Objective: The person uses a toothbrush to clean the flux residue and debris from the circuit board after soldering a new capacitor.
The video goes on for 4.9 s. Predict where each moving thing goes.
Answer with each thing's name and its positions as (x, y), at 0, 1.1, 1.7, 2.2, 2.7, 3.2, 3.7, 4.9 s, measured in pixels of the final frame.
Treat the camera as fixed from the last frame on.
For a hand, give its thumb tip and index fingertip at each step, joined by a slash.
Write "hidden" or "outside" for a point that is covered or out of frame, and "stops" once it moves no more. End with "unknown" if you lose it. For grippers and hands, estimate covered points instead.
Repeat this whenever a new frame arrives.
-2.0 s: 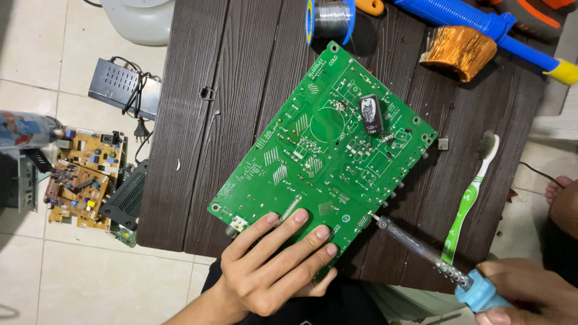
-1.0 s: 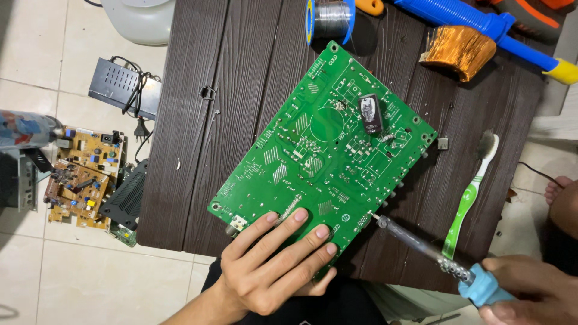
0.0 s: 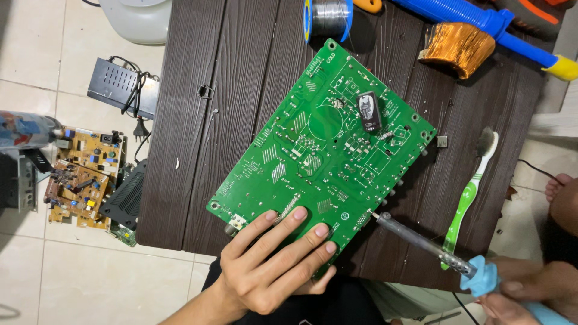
right hand: (504, 290)/(468, 286) (495, 304)/(509, 316) (497, 301)/(503, 317) (489, 305)/(497, 315) (500, 291)/(475, 293) (487, 309)/(490, 317) (492, 304)/(499, 318) (505, 291)/(496, 301)

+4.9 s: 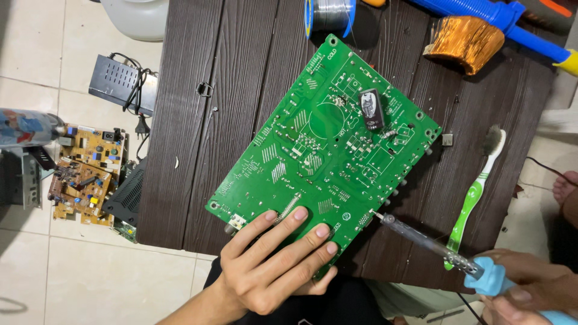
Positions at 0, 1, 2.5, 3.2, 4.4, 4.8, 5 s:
left hand: (335, 267)/(334, 248) (335, 267)/(335, 249) (336, 269)/(334, 249) (336, 268)/(335, 249) (347, 281)/(367, 235) (353, 279)/(371, 231) (352, 280)/(370, 231)
right hand: (510, 293)/(500, 302) (511, 285)/(480, 291) (498, 307)/(521, 298) (509, 302)/(516, 316) (502, 292)/(515, 278) (507, 282)/(463, 274) (509, 280)/(499, 293)

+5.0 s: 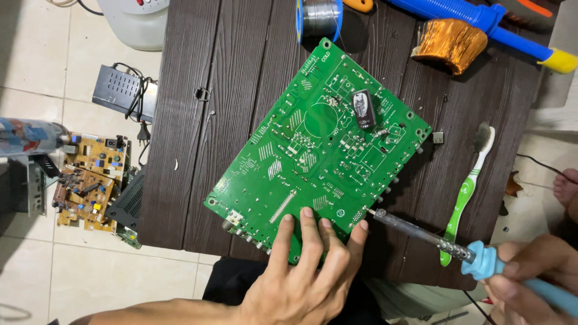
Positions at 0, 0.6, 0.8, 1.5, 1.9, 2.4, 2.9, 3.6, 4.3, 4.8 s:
green circuit board: (318, 159) (318, 159) (318, 159) (318, 159) (318, 159) (318, 159) (318, 159) (318, 154) (337, 152) (334, 155)
light blue soldering iron: (479, 260) (477, 263) (477, 264) (475, 263) (476, 263) (478, 263) (478, 264) (515, 208) (457, 254) (442, 246)
left hand: (346, 269)/(363, 222) (343, 271)/(364, 222) (342, 272)/(363, 222) (342, 271)/(363, 223) (342, 270)/(363, 222) (342, 271)/(363, 222) (343, 270)/(363, 221) (339, 268)/(356, 223) (287, 254)/(308, 222) (287, 251)/(304, 223)
right hand: (507, 274)/(498, 287) (506, 286)/(507, 300) (506, 285)/(502, 297) (503, 282)/(465, 279) (503, 281)/(469, 277) (503, 281)/(480, 281) (505, 279)/(482, 286) (527, 229)/(506, 221) (519, 287)/(493, 266) (476, 262)/(463, 255)

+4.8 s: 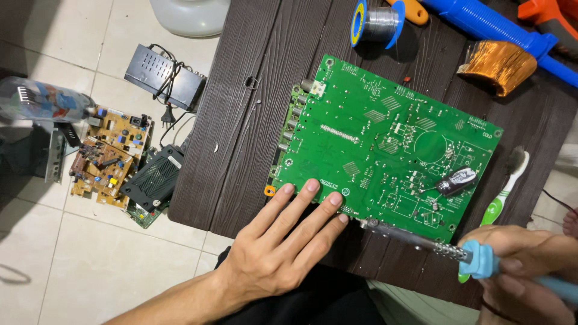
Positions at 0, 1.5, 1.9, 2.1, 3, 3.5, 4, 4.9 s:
light blue soldering iron: (474, 258) (476, 265) (476, 264) (478, 264) (481, 262) (482, 254) (485, 249) (481, 239)
right hand: (510, 278)/(496, 270) (498, 279)/(486, 277) (485, 271)/(480, 270) (491, 271)/(473, 281) (516, 260)/(483, 282) (517, 252)/(503, 288) (518, 252)/(529, 273) (514, 253)/(519, 241)

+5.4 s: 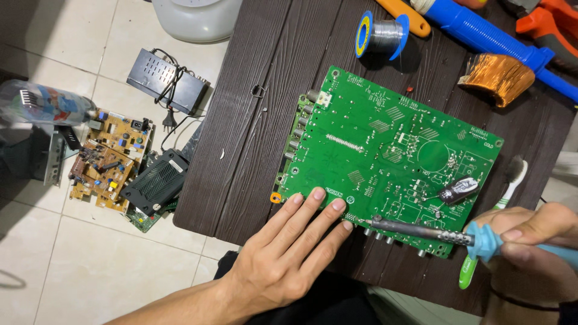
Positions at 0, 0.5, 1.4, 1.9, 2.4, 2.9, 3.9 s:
light blue soldering iron: (480, 241) (480, 245) (479, 252) (475, 268) (462, 288) (470, 279) (478, 223)
right hand: (518, 254)/(513, 241) (513, 258)/(494, 258) (506, 278)/(509, 266) (491, 287)/(512, 289) (485, 310)/(482, 309) (488, 286)/(480, 289) (523, 235)/(492, 220)

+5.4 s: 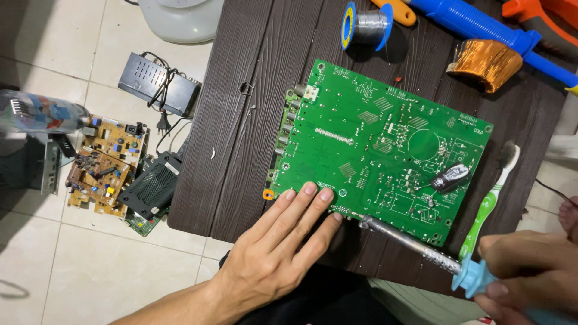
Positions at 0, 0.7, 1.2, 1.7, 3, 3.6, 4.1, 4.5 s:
green circuit board: (378, 154) (378, 154) (378, 154) (375, 157) (372, 174) (375, 181) (365, 176) (365, 176)
light blue soldering iron: (470, 274) (473, 272) (473, 273) (554, 248) (484, 268) (566, 297) (547, 288) (533, 275)
left hand: (318, 244)/(339, 215) (318, 246)/(339, 215) (317, 247)/(338, 215) (331, 260)/(350, 227) (422, 229)/(409, 150) (441, 240)/(412, 159) (415, 164)/(395, 71) (408, 53)/(415, 12)
right hand: (475, 288)/(509, 284) (482, 287)/(493, 280) (478, 280)/(491, 284) (547, 246)/(574, 235) (490, 320)/(492, 300) outside/(567, 316) outside/(544, 302) outside/(534, 294)

